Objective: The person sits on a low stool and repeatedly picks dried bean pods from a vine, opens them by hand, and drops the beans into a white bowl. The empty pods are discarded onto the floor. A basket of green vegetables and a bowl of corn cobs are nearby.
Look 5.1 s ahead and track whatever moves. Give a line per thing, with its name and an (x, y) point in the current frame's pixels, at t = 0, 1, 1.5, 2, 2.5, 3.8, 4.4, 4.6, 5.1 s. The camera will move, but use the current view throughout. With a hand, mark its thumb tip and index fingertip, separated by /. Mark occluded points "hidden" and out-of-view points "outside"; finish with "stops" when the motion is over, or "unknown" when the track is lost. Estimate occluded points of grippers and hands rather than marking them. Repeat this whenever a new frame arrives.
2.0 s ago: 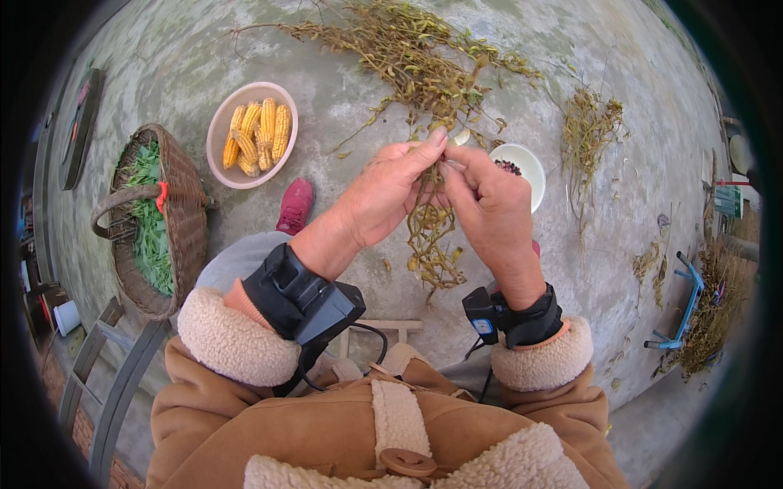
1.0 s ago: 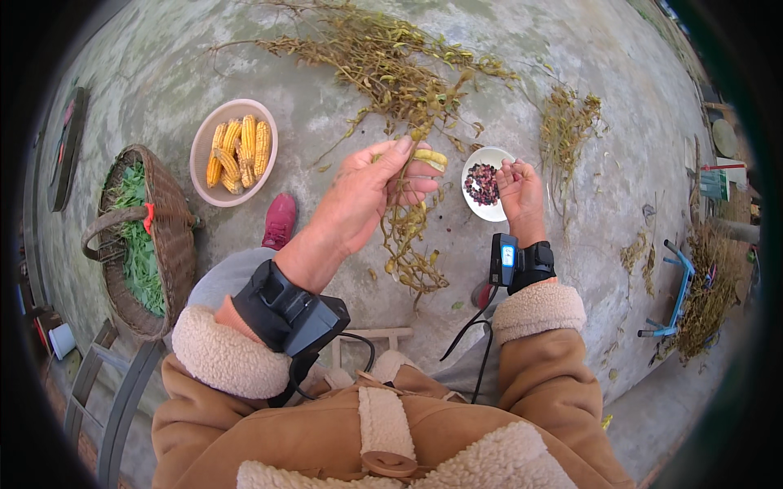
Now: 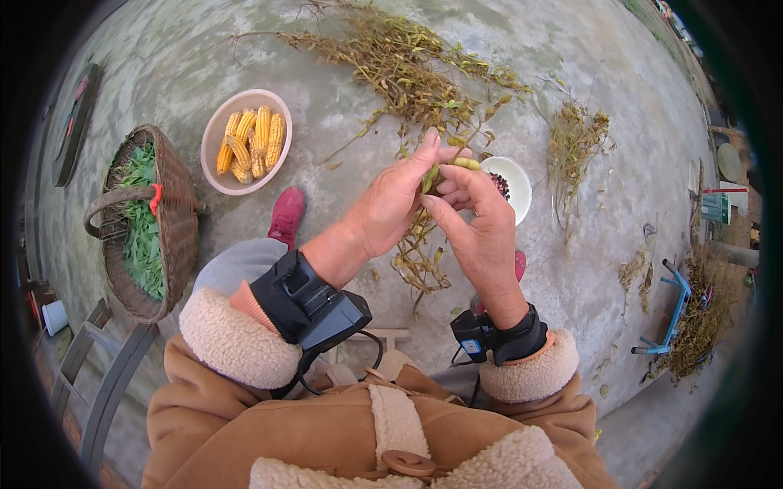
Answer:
dried bean vine with pods: (418, 226) (432, 214) (426, 227) (428, 222) (426, 215) (424, 214) (425, 217) stops
left hand: (423, 133)/(465, 153) (460, 162)/(470, 161) (461, 184)/(471, 182) (460, 181)/(455, 144) (449, 154)/(470, 149) (459, 159)/(466, 142) (449, 164)/(449, 155) (451, 162)/(453, 152) (445, 169)/(452, 154)
right hand: (433, 199)/(440, 172) (483, 160)/(472, 151) (490, 164)/(487, 132) (509, 153)/(494, 146) (464, 183)/(451, 176) (471, 165)/(460, 155) (458, 171)/(450, 169) (461, 167)/(452, 166) (463, 170)/(467, 158)

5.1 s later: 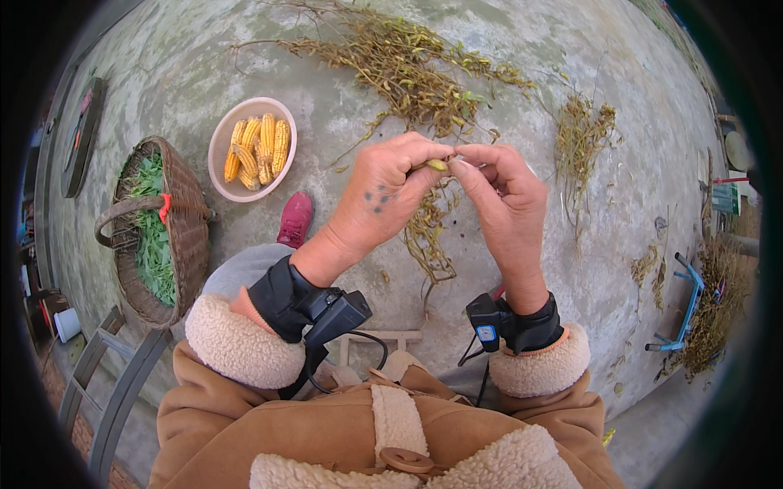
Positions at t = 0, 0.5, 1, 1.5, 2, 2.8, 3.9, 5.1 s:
left hand: (442, 169)/(449, 154) (434, 175)/(456, 158) (435, 177)/(461, 153) (449, 163)/(461, 148) (442, 160)/(451, 156) (437, 154)/(449, 153) (419, 136)/(429, 136) (407, 135)/(418, 140)
right hand: (460, 169)/(463, 157) (467, 169)/(471, 151) (470, 168)/(472, 142) (479, 163)/(476, 145) (454, 172)/(461, 161) (483, 157)/(477, 148) (468, 158)/(468, 161) (464, 166)/(464, 154)

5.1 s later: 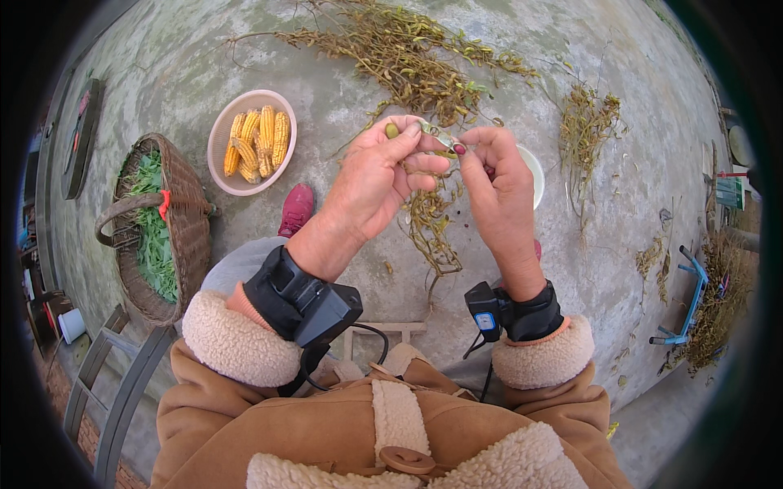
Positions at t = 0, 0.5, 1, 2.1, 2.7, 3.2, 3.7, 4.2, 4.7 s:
left hand: (408, 123)/(420, 129) (406, 122)/(415, 126) (408, 122)/(419, 126) (411, 123)/(423, 128) (402, 117)/(411, 119) (408, 118)/(421, 119) (447, 137)/(471, 133) (461, 158)/(472, 139) (445, 163)/(451, 147)
right hand: (467, 155)/(468, 142) (465, 154)/(470, 136) (462, 153)/(471, 144) (486, 142)/(478, 147) (531, 154)/(516, 150) (562, 170)/(547, 182) (443, 187)/(448, 157) (472, 160)/(463, 152) (456, 167)/(453, 155)

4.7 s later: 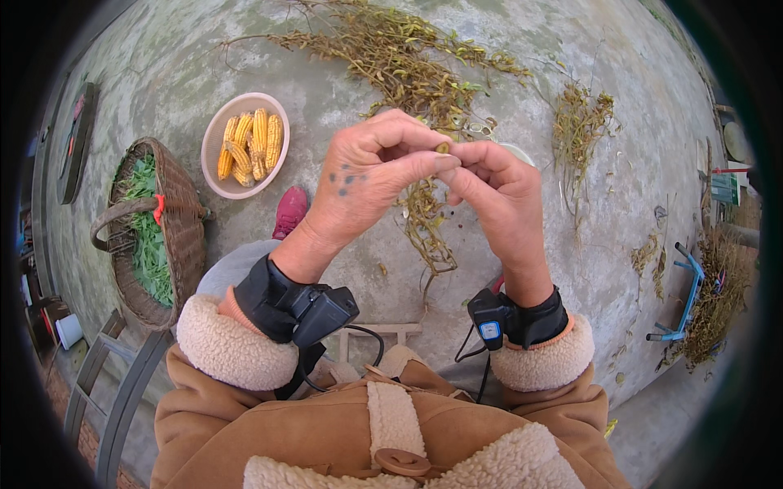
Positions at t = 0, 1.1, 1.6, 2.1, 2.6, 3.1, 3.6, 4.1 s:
left hand: (437, 164)/(442, 148) (435, 158)/(441, 152) (427, 156)/(431, 149) (436, 156)/(439, 153) (453, 170)/(449, 146) (448, 166)/(447, 156) (436, 144)/(445, 144) (436, 146)/(434, 140)
right hand: (448, 168)/(445, 156) (455, 167)/(451, 161) (451, 164)/(450, 153) (464, 154)/(455, 143) (471, 152)/(465, 138) (472, 154)/(468, 137) (462, 155)/(456, 142) (458, 160)/(454, 152)

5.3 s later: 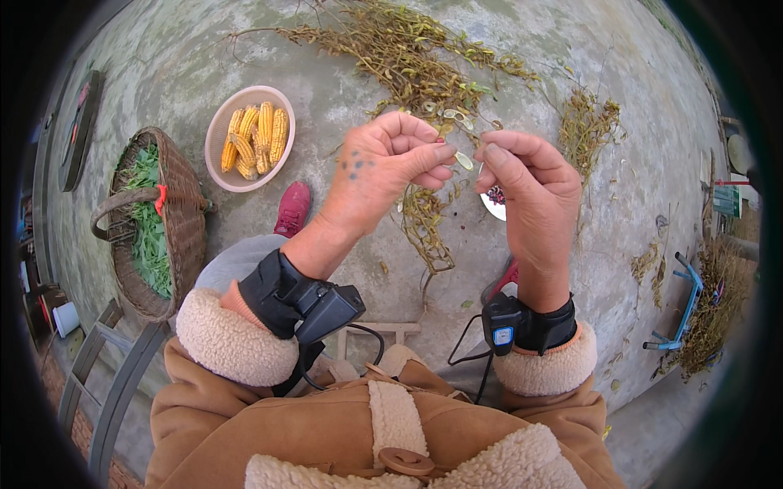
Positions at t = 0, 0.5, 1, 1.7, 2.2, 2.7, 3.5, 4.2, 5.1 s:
dried bean vine with pods: (422, 213) (424, 216) (426, 216) (423, 196) (431, 207) (429, 212) (418, 196) (443, 187) (433, 188)
left hand: (443, 145)/(439, 140) (448, 163)/(458, 152) (445, 163)/(452, 156) (378, 96)/(382, 142) (395, 100)/(394, 158) (451, 165)/(458, 145) (411, 116)/(417, 116) (446, 154)/(445, 130) (448, 159)/(451, 165)
right hand: (494, 153)/(489, 138) (463, 163)/(464, 155) (458, 162)/(460, 158) (523, 178)/(523, 174) (433, 162)/(442, 123) (504, 140)/(495, 140) (417, 204)/(415, 194) (466, 155)/(454, 152) (464, 165)/(460, 146)

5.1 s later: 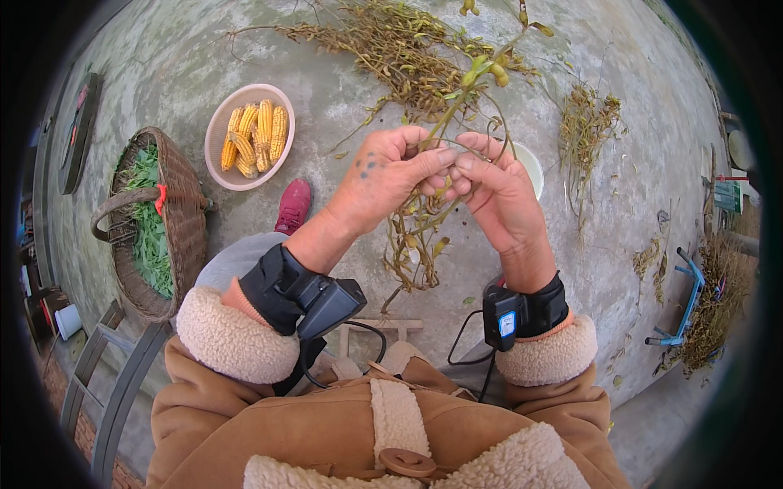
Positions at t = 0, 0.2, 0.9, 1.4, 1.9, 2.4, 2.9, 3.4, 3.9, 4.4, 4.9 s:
left hand: (449, 154)/(452, 160) (448, 154)/(452, 159) (445, 178)/(443, 174) (446, 178)/(443, 182) (445, 177)/(444, 181) (438, 172)/(438, 178) (444, 160)/(452, 174) (440, 150)/(446, 162) stops
right hand: (465, 160)/(461, 140) (470, 154)/(470, 135) (469, 161)/(468, 137) (471, 158)/(471, 130) (470, 161)/(466, 127) (463, 161)/(460, 128) (468, 159)/(465, 124) (462, 165)/(463, 130) (481, 156)/(488, 140) (462, 161)/(471, 145) (464, 158)/(464, 149)

